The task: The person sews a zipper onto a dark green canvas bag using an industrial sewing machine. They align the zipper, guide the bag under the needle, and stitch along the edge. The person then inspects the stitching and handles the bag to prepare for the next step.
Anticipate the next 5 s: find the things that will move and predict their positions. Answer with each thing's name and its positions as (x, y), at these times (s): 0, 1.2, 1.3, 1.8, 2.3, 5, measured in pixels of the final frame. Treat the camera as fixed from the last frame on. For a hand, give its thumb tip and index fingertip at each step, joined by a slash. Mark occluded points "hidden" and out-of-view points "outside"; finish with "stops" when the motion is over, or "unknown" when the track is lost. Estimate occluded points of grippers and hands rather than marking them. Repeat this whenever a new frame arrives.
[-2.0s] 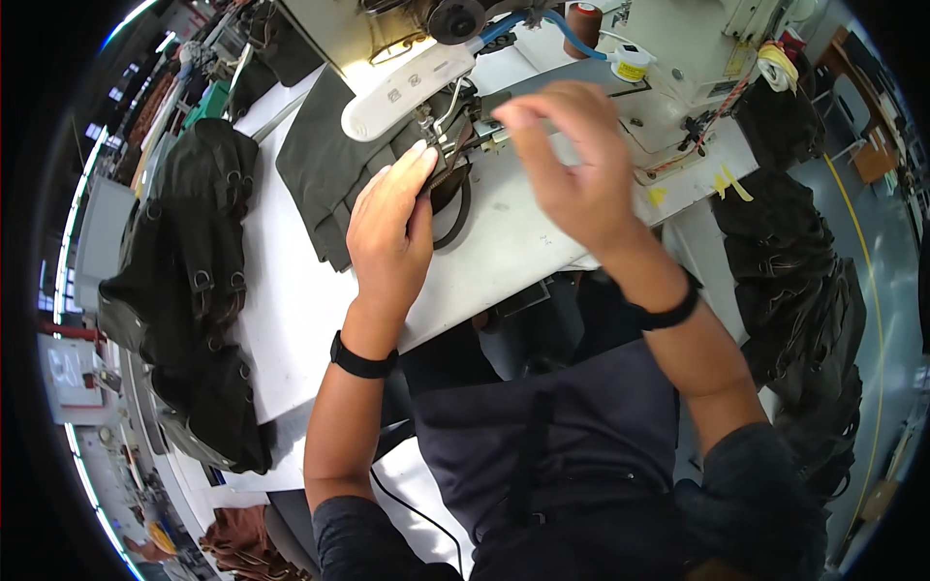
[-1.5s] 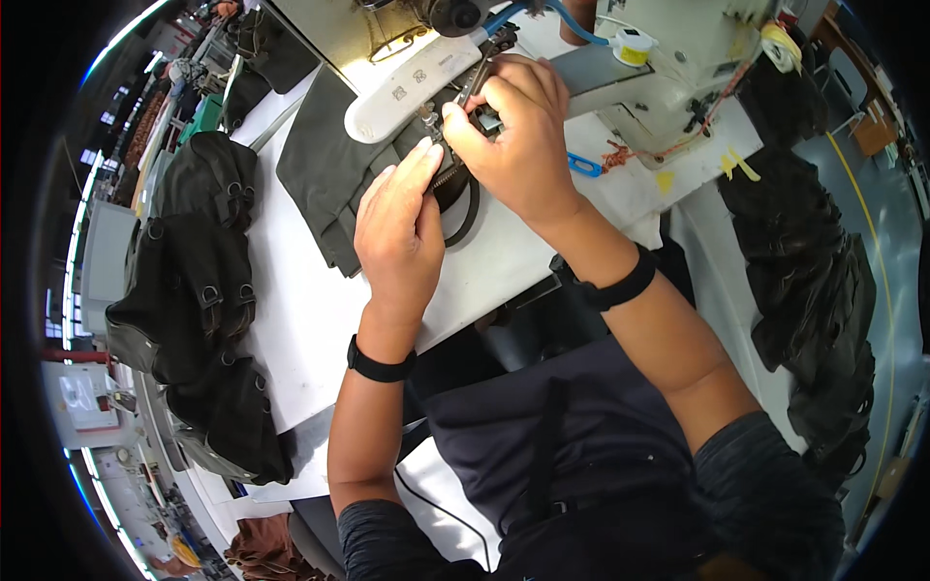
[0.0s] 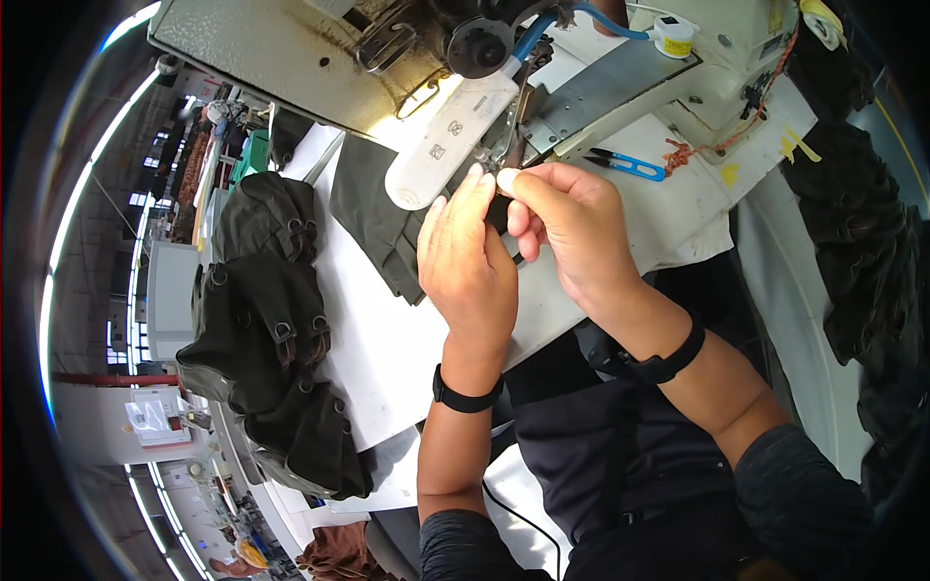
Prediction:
dark green canvas bag with zipper: (389, 221) (385, 218) (383, 218) (383, 215) (362, 200) (372, 220)
metal swing-arm seam guide: (517, 134) (520, 105) (520, 105) (521, 105) (521, 103) (516, 108)
left hand: (477, 218)/(489, 181) (481, 197)/(483, 182) (482, 196)/(485, 182) (479, 192)/(482, 179) (433, 181)/(451, 140) (477, 190)/(479, 178)
right hand: (512, 176)/(507, 194) (503, 143)/(505, 152) (502, 141)/(509, 152) stops

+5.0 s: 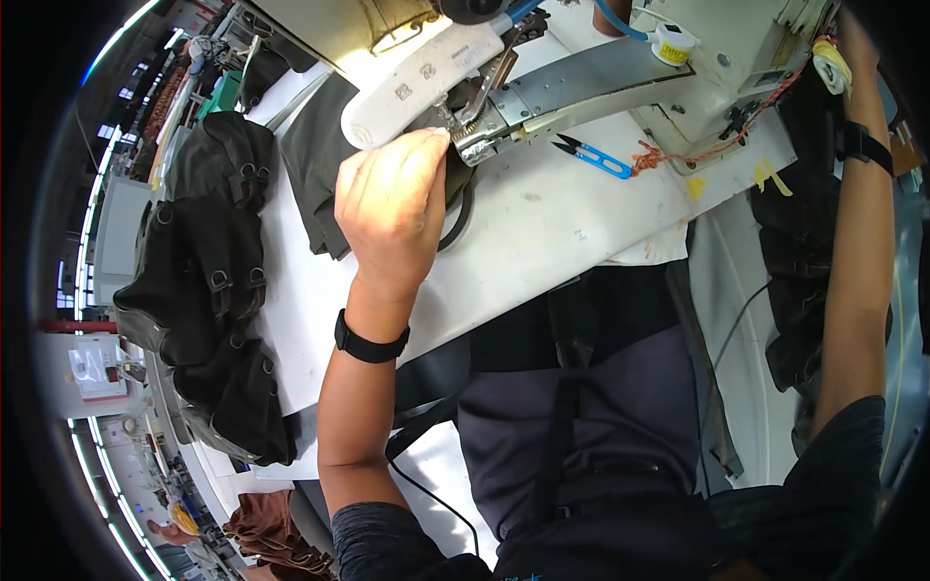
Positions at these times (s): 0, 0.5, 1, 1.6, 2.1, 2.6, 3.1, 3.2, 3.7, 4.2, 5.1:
dark green canvas bag with zipper: (325, 167) (323, 172) (326, 166) (406, 186) (387, 263) (438, 295) (452, 307) (449, 306) (441, 301) (452, 304) (434, 278)
left hand: (438, 153)/(443, 140) (441, 153)/(449, 139) (444, 151)/(449, 138) (407, 103)/(427, 77) (400, 149)/(397, 141) (416, 172)/(413, 156) (435, 157)/(427, 155) (431, 160)/(424, 156) (432, 150)/(432, 148) (429, 145)/(420, 152) (416, 118)/(426, 100)

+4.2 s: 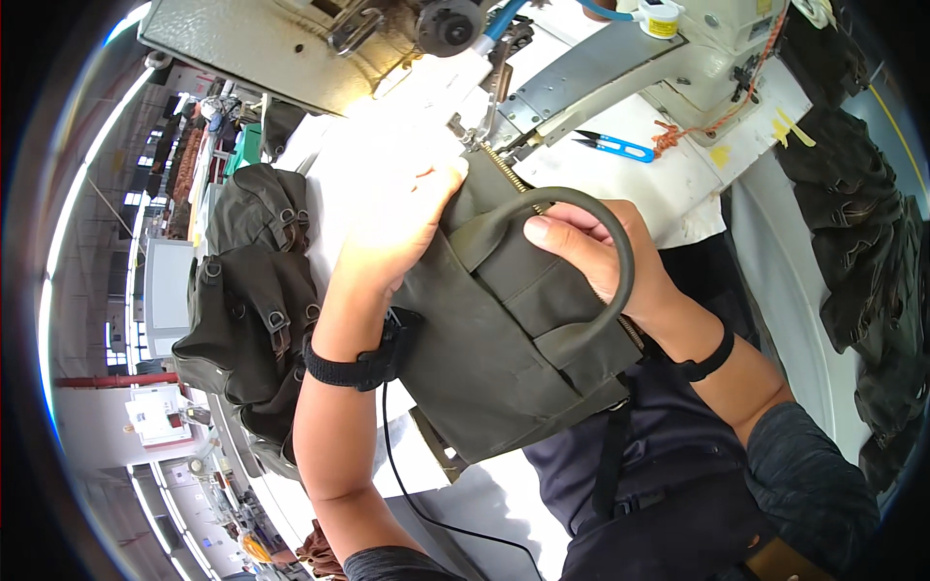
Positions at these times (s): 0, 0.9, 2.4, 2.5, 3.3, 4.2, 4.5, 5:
dark green canvas bag with zipper: (501, 312) (481, 291) (476, 296) (476, 296) (436, 292) (476, 271) (458, 246) (450, 217)
left hand: (453, 166)/(446, 173) (435, 143)/(441, 123) (559, 333)/(570, 332) (559, 332)/(570, 333) (601, 242)/(603, 198) (603, 360)/(539, 284) (578, 330)/(538, 267) (557, 285)/(520, 226)
right hand: (532, 227)/(531, 236) (520, 209)/(526, 220) (584, 297)/(592, 325) (581, 301)/(590, 327) (565, 296)/(582, 323) (577, 305)/(600, 347) (570, 287)/(599, 328) (549, 239)/(572, 285)

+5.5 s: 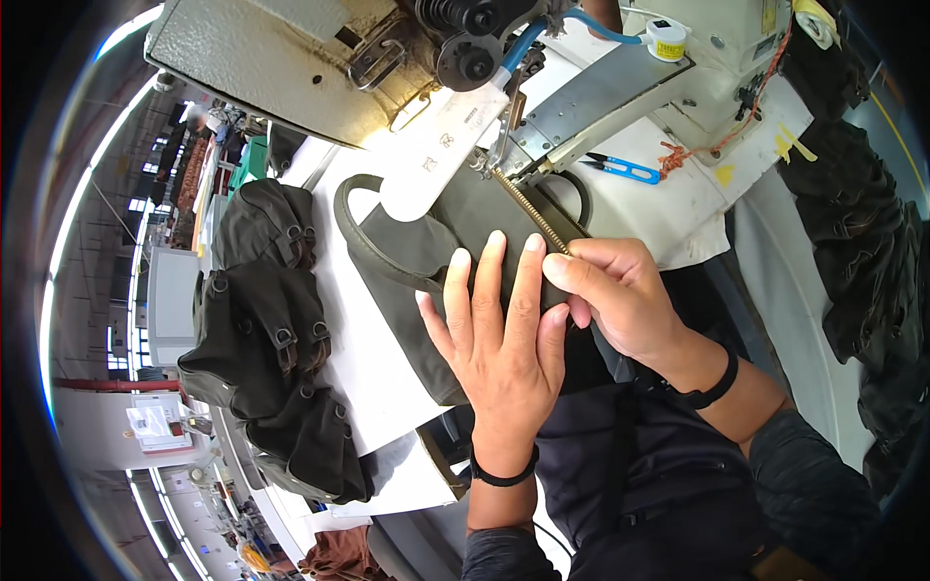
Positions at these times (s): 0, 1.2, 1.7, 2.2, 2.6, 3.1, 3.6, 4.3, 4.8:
dark green canvas bag with zipper: (458, 240) (400, 244) (407, 243) (405, 239) (393, 241) (391, 238) (386, 237) (430, 219) (474, 309)
left hand: (565, 301)/(532, 244) (500, 217)/(467, 180) (513, 219)/(481, 185) (484, 215)/(486, 194) (485, 205)/(484, 191) (475, 199)/(474, 186) (475, 195)/(473, 181) (442, 293)/(425, 241) (463, 194)/(444, 177)
right hand: (553, 262)/(572, 305) (499, 186)/(514, 229) (531, 167)/(520, 188) (511, 184)/(505, 204) (507, 179)/(502, 201) (498, 145)/(496, 164) (497, 150)/(500, 165) (496, 150)/(487, 157) (492, 150)/(491, 158)

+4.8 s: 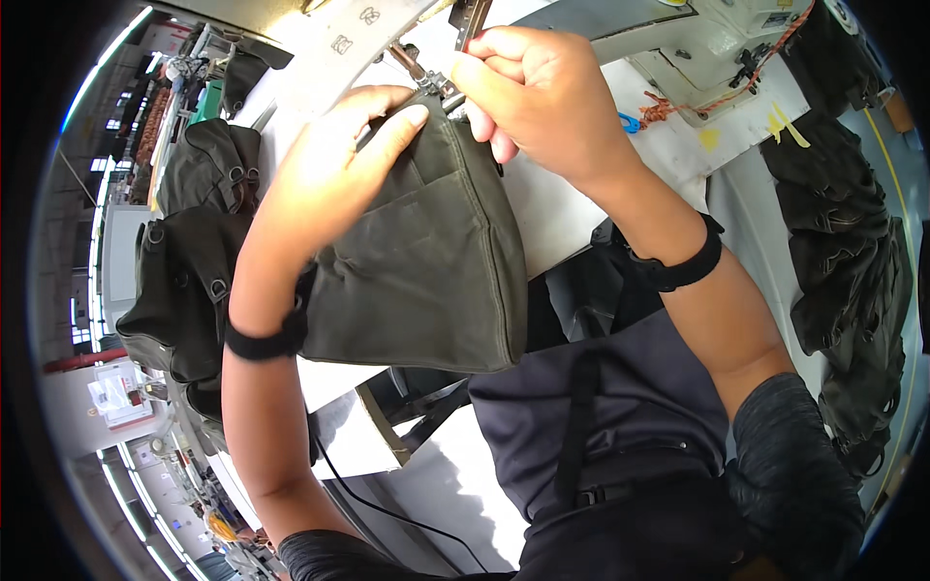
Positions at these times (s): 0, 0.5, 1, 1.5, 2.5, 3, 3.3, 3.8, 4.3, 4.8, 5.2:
dark green canvas bag with zipper: (414, 254) (482, 276) (465, 280) (468, 267) (486, 252) (489, 244) (489, 245) (486, 242) (480, 235) stops
metal swing-arm seam guide: (469, 26) (473, 19) (473, 19) (473, 19) (479, 25) (461, 39) (457, 45) (459, 46) (457, 47) (454, 49) (461, 38)
left hand: (410, 120)/(392, 102) (400, 123)/(412, 122) (391, 130)/(392, 141) (431, 132)/(435, 134) (453, 125)/(427, 109) (454, 118)/(414, 132) (445, 130)/(423, 96) (441, 118)/(431, 57) (438, 116)/(433, 87) (438, 120)/(435, 95) (410, 108)/(417, 73)
right hand: (447, 67)/(446, 79) (504, 128)/(484, 142) (465, 144)/(443, 161) (485, 134)/(452, 134) (500, 89)/(496, 51) (504, 78)/(489, 56) (499, 79)/(492, 62) (496, 74)/(492, 60) (495, 72)/(493, 66) (493, 74)/(494, 62) (492, 70)/(493, 56)

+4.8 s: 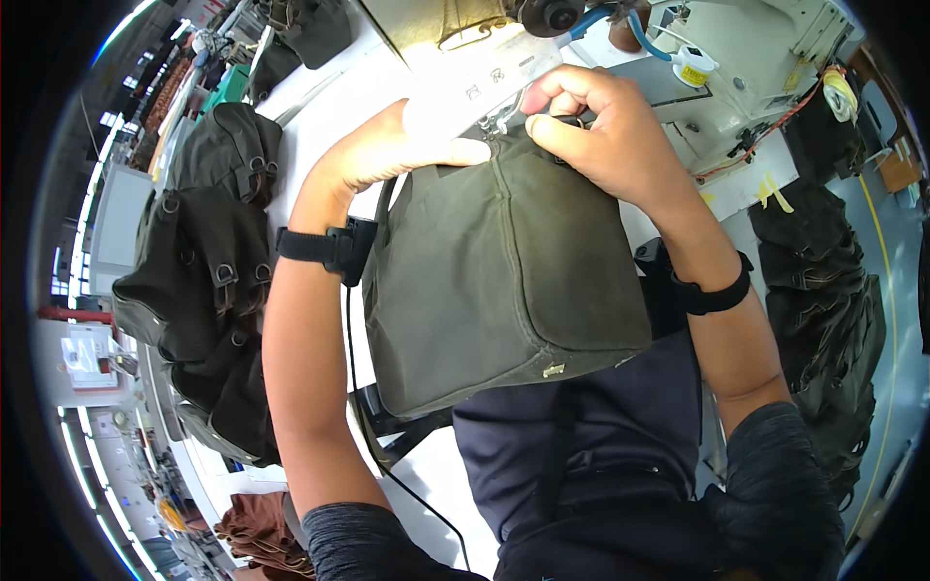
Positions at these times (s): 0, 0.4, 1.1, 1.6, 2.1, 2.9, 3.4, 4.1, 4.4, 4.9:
dark green canvas bag with zipper: (501, 269) (497, 267) (458, 236) (389, 201) (394, 203) (399, 205) (429, 180) (429, 185) (417, 200) (398, 209)
metal swing-arm seam guide: (516, 102) (521, 92) (521, 97) (521, 97) (521, 97) (535, 88) stops
left hand: (480, 157)/(476, 133) (455, 141)/(462, 108) (446, 290)/(447, 177) (480, 254)/(483, 162) (477, 251)/(488, 164) (512, 246)/(472, 169) (497, 230)/(463, 155) (477, 195)/(461, 170) (482, 195)/(476, 190) (502, 205)/(484, 205)
right hand: (537, 126)/(537, 115) (535, 122)/(537, 109) (520, 178)/(504, 190) (502, 182)/(488, 199) (521, 187)/(508, 208) (504, 131)/(521, 199) (507, 206)/(494, 191) (514, 221)/(494, 217) (517, 212)/(498, 210) (525, 214)/(503, 212)

